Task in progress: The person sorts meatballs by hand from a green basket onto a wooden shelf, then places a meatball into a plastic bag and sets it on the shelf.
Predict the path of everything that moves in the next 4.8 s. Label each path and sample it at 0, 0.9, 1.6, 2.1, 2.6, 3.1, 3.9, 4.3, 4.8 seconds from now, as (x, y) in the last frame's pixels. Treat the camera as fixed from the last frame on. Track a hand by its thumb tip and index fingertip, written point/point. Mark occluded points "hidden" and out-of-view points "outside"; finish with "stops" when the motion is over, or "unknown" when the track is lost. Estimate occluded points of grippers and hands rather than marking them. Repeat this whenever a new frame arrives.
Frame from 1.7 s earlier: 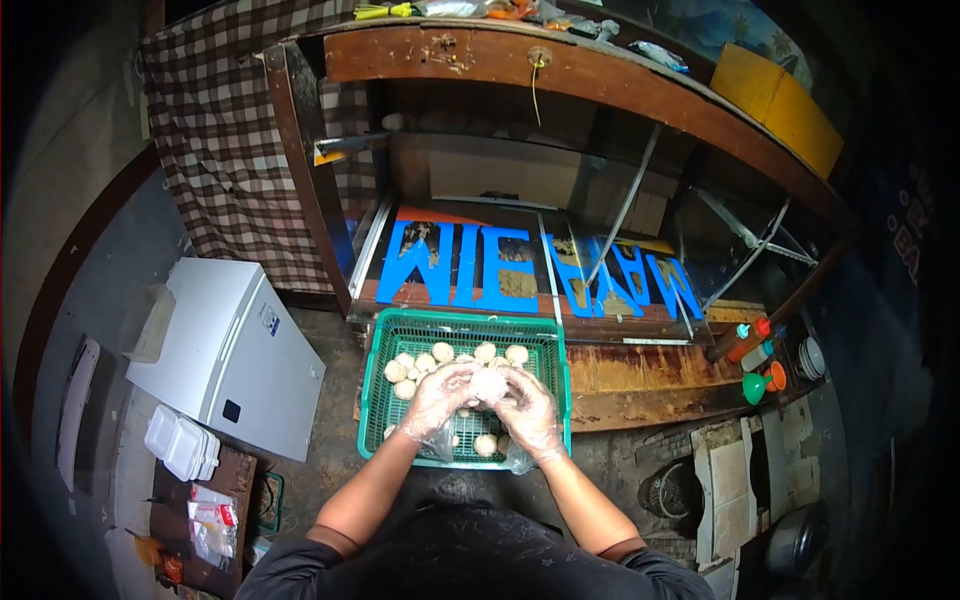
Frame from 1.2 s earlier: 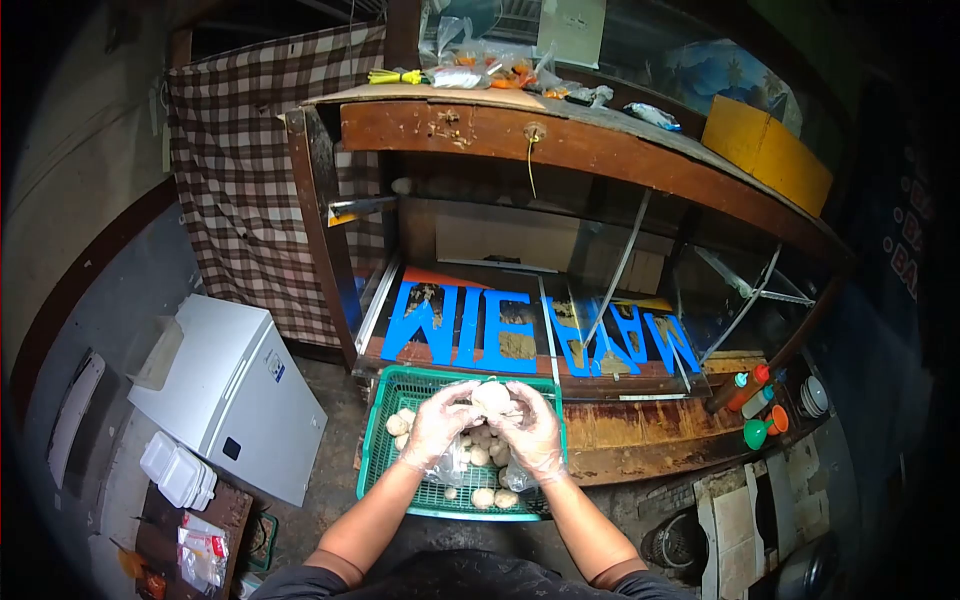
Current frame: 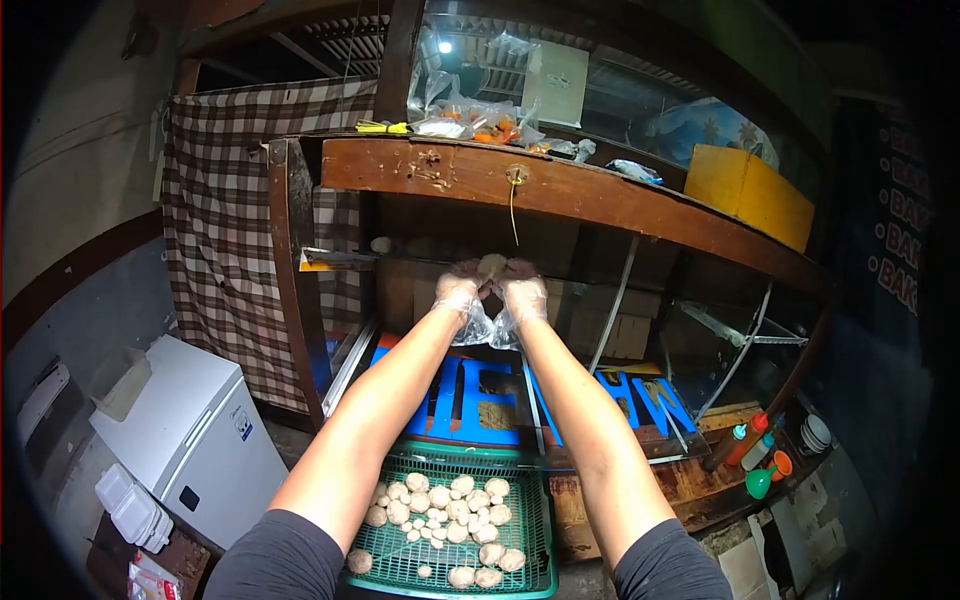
pale round meatball: (492, 267) (463, 254) stops
left hand: (486, 274)/(481, 261) (477, 317)/(476, 287) (447, 413)/(451, 379) (443, 486)/(447, 457) (425, 513)/(428, 488) (424, 545)/(425, 523) (453, 579)/(462, 556) (457, 578)/(460, 560) (461, 577)/(453, 568)
right hand: (491, 272)/(502, 263) (491, 322)/(501, 293) (483, 428)/(493, 392) (494, 487)/(502, 456) (486, 507)/(495, 485) (474, 528)/(484, 508) (469, 576)/(473, 557) (466, 578)/(467, 561) (457, 576)/(464, 565)

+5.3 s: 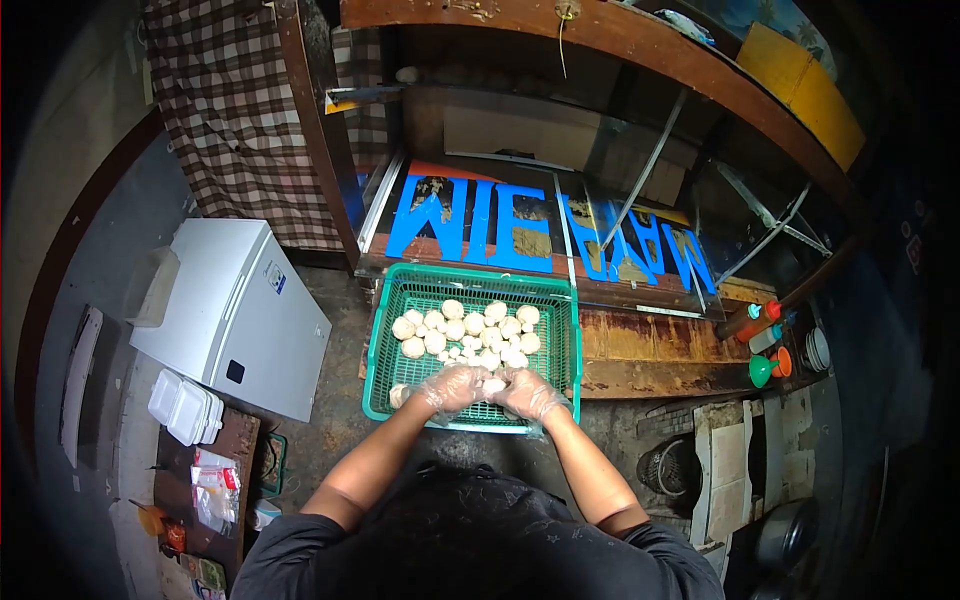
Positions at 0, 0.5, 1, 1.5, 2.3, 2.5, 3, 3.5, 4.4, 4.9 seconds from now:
pale round meatball: (492, 387) (493, 346) (486, 308) (496, 213) (520, 90) (522, 83) (525, 83) (525, 83) hidden hidden
left hand: (491, 395)/(490, 383) (483, 354)/(485, 334) (476, 316)/(476, 293) (485, 222)/(483, 200) (512, 92)/(509, 81) (510, 83)/(509, 78) (518, 122)/(511, 104) (508, 188)/(508, 151) (477, 303)/(478, 264) (482, 342)/(489, 312)
right hand: (490, 399)/(495, 384) (496, 362)/(501, 328) (490, 323)/(497, 298) (495, 230)/(505, 201) (519, 99)/(528, 85) (529, 94)/(535, 83) (528, 129)/(540, 111) (532, 195)/(543, 165) (525, 312)/(540, 277) (534, 336)/(546, 309)

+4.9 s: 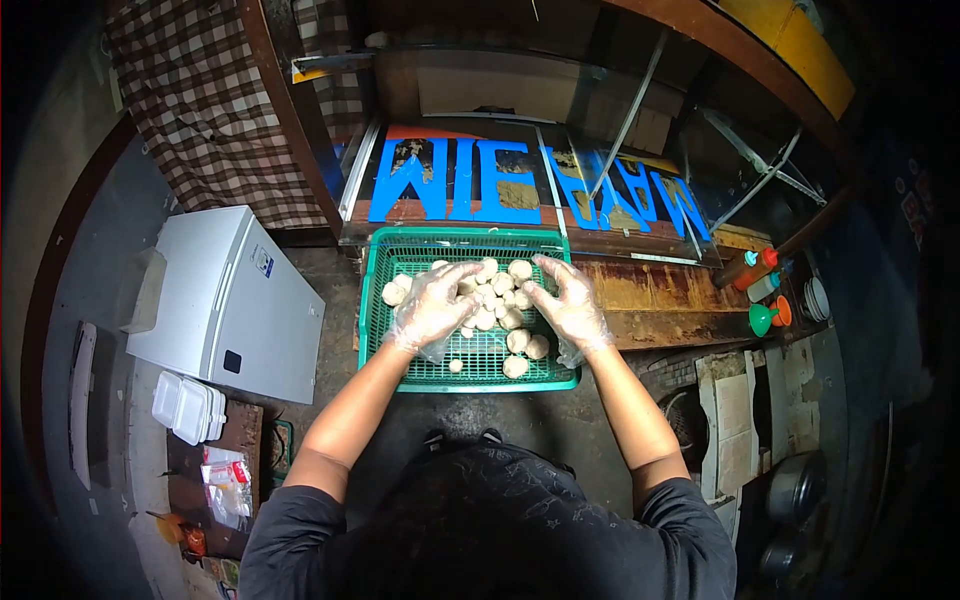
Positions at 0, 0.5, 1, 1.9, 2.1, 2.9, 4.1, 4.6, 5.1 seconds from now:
pale round meatball: (510, 318) (510, 318) (511, 315) (513, 316) (512, 318) (506, 319) (476, 336) (482, 316) (495, 243)
left hand: (473, 299)/(478, 267) (502, 331)/(506, 308) (506, 340)/(504, 319) (506, 326)/(502, 325) (503, 323)/(497, 324) (503, 321)/(500, 315) (464, 347)/(465, 323) (469, 326)/(468, 304) (482, 256)/(478, 232)
right hand: (527, 288)/(537, 260) (523, 316)/(530, 296) (519, 322)/(523, 305) (514, 324)/(517, 312) (513, 325)/(518, 315) (509, 328)/(511, 317) (479, 351)/(482, 325) (488, 328)/(495, 300) (501, 263)/(509, 224)

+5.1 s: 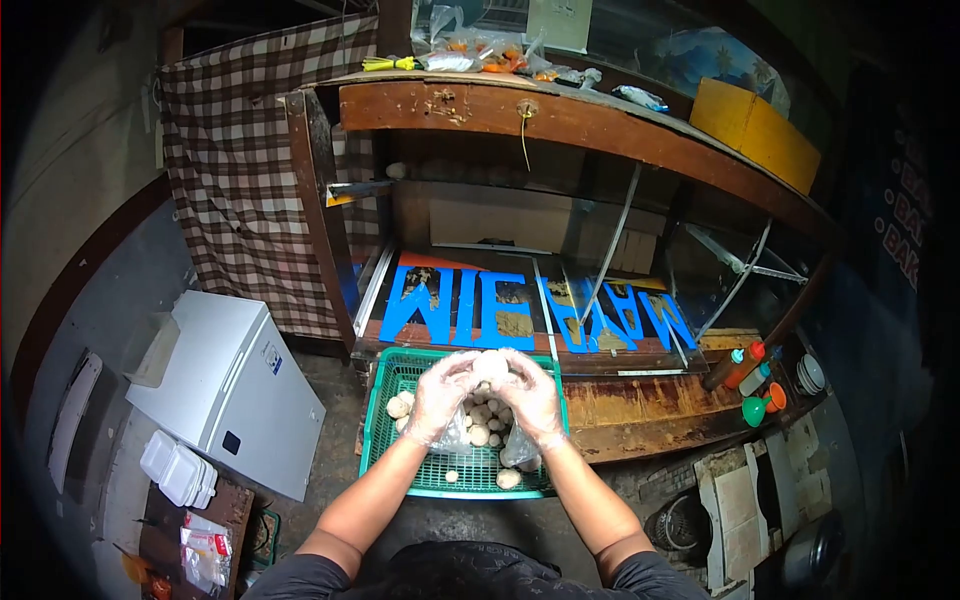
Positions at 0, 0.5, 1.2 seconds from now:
pale round meatball: (490, 366) (508, 270) (523, 200)
left hand: (478, 377)/(476, 356) (498, 280)/(493, 262) (515, 208)/(512, 195)
right hand: (495, 383)/(503, 350) (511, 285)/(523, 262) (528, 203)/(532, 195)

